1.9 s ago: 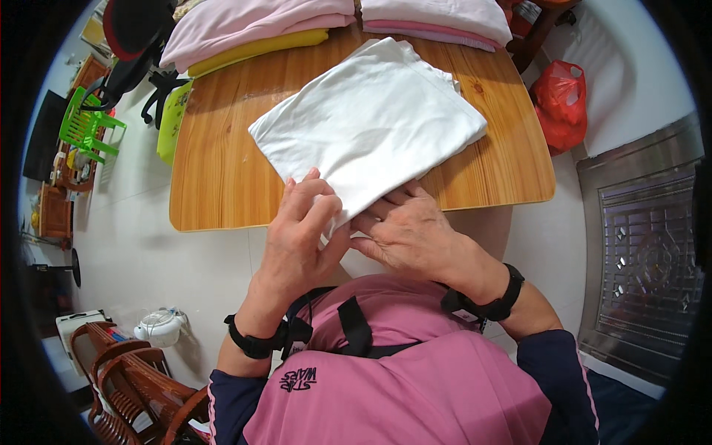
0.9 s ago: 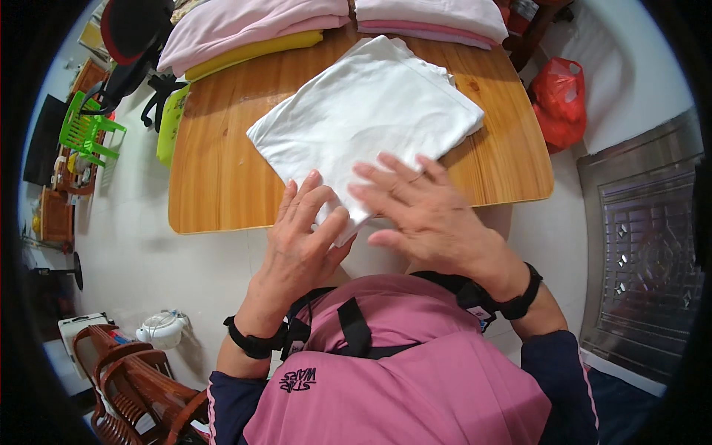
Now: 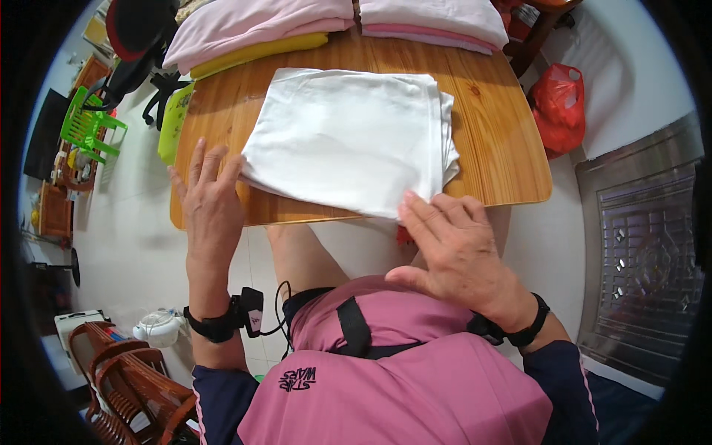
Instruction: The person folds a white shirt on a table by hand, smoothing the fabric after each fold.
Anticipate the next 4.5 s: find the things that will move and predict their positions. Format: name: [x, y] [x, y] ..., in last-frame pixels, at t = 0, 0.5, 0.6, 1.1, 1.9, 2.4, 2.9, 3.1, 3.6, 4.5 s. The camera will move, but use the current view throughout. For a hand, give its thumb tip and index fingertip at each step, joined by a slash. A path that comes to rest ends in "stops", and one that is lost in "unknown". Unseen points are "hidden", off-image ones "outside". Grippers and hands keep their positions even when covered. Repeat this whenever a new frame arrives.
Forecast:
white folded shirt: [350, 139] [344, 136] [345, 136] [350, 129] [360, 128] [360, 126] [360, 125] [361, 124] [361, 123] [360, 130]
left hand: [232, 184]/[241, 169] [376, 241]/[388, 206] [375, 237]/[384, 207] [351, 227]/[352, 196] [363, 236]/[375, 199] [359, 207]/[358, 194] [346, 193]/[345, 185] [347, 194]/[348, 185] [343, 196]/[346, 187] [337, 230]/[338, 208]
right hand: [392, 264]/[411, 201] [422, 166]/[429, 120] [418, 170]/[430, 121] [385, 249]/[394, 179] [437, 205]/[437, 171] [391, 254]/[385, 213] [393, 210]/[398, 166] [425, 157]/[438, 119] [373, 226]/[373, 180] [420, 175]/[435, 143]

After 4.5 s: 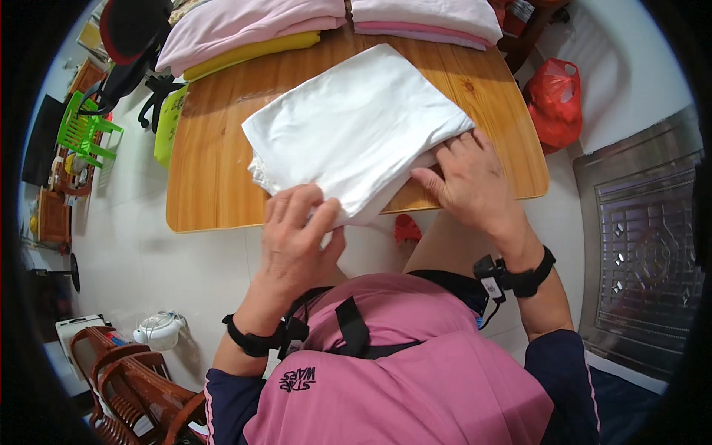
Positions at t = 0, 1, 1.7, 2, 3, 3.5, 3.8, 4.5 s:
left hand: [332, 229]/[333, 207] [326, 227]/[322, 206] [317, 218]/[318, 206] [313, 207]/[309, 197] [316, 210]/[316, 199] [338, 219]/[330, 195] [364, 221]/[360, 195] [347, 209]/[348, 196]
right hand: [415, 172]/[431, 140] [439, 167]/[443, 151] [451, 155]/[467, 115] [420, 208]/[419, 178] [421, 146]/[426, 133] [454, 159]/[454, 147] [455, 148]/[451, 138] [462, 148]/[461, 140]

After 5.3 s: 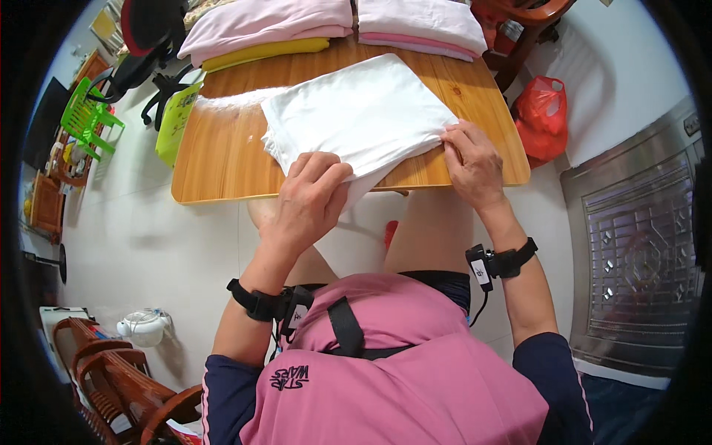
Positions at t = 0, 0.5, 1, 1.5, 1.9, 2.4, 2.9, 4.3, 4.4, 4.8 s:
left hand: [339, 184]/[347, 174] [340, 178]/[344, 169] [340, 177]/[343, 169] [343, 178]/[344, 167] [344, 177]/[344, 167] [344, 179]/[345, 168] [346, 175]/[344, 167] [334, 189]/[333, 180] stops
right hand: [449, 146]/[447, 138] [452, 142]/[450, 134] [451, 138]/[450, 133] [451, 139]/[451, 133] [452, 139]/[452, 132] [454, 141]/[453, 132] [453, 142]/[453, 134] [406, 160]/[408, 147] [414, 148]/[416, 136] [419, 150]/[421, 140]

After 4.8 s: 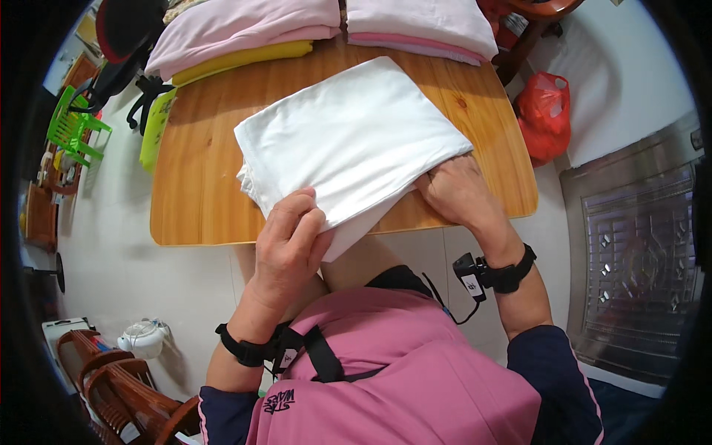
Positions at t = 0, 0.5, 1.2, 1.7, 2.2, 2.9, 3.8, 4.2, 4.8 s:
white folded shirt: [348, 145] [347, 146] [350, 147] [356, 155] [355, 158] [357, 156] [356, 161] [350, 163] [313, 165]
left hand: [323, 227]/[319, 218] [325, 225]/[325, 218] [319, 227]/[318, 218] [314, 232]/[314, 218] [313, 233]/[315, 219] [307, 237]/[309, 225] [294, 242]/[300, 232] [262, 237]/[269, 227] [365, 254]/[390, 229]
right hand: [416, 171]/[419, 156] [374, 207]/[368, 189] [385, 161]/[381, 124] [398, 229]/[417, 194] [467, 204]/[469, 189] [467, 191]/[464, 184] [474, 195]/[470, 176] [459, 213]/[456, 199] [421, 176]/[408, 156]

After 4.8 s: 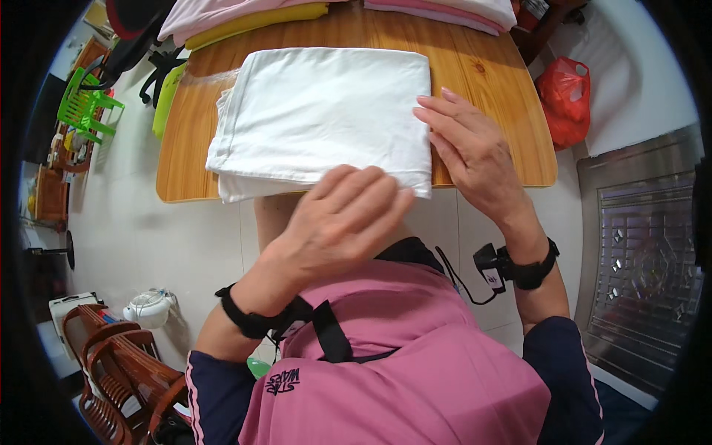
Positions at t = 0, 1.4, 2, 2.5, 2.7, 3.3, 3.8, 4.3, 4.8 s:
left hand: [376, 214]/[403, 186] [389, 236]/[416, 214] [361, 225]/[373, 205] [323, 194]/[334, 181] [326, 194]/[335, 181] [355, 178]/[367, 158] [346, 170]/[360, 149] [368, 193]/[390, 166] [402, 212]/[421, 192]
right hand: [436, 135]/[424, 114] [414, 139]/[404, 118] [415, 139]/[405, 117] [416, 139]/[407, 118] [416, 138]/[405, 118] [415, 202]/[411, 190] [424, 208]/[418, 197] [443, 154]/[431, 134] [421, 137]/[408, 106]

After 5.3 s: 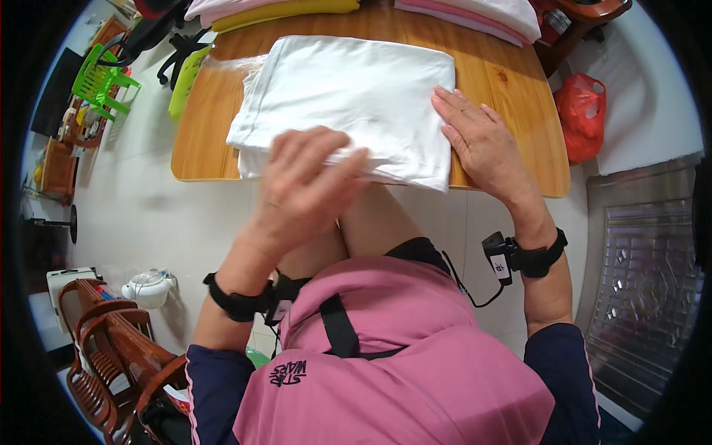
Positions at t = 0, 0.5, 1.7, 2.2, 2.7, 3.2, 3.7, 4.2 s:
white folded shirt: [347, 109] [347, 106] [359, 99] [360, 101] [362, 95] [370, 102] stops
left hand: [352, 178]/[363, 154] [306, 161]/[315, 145] [330, 148]/[332, 138] [323, 156]/[332, 141] [315, 149]/[322, 130] [319, 159]/[329, 138] [321, 162]/[329, 143] [333, 155]/[335, 138]
right hand: [444, 127]/[434, 99] [446, 162]/[444, 123] [356, 194]/[347, 168] [388, 196]/[376, 167] [349, 195]/[369, 179] [407, 167]/[450, 184] [418, 171]/[433, 168] [421, 168]/[423, 146]

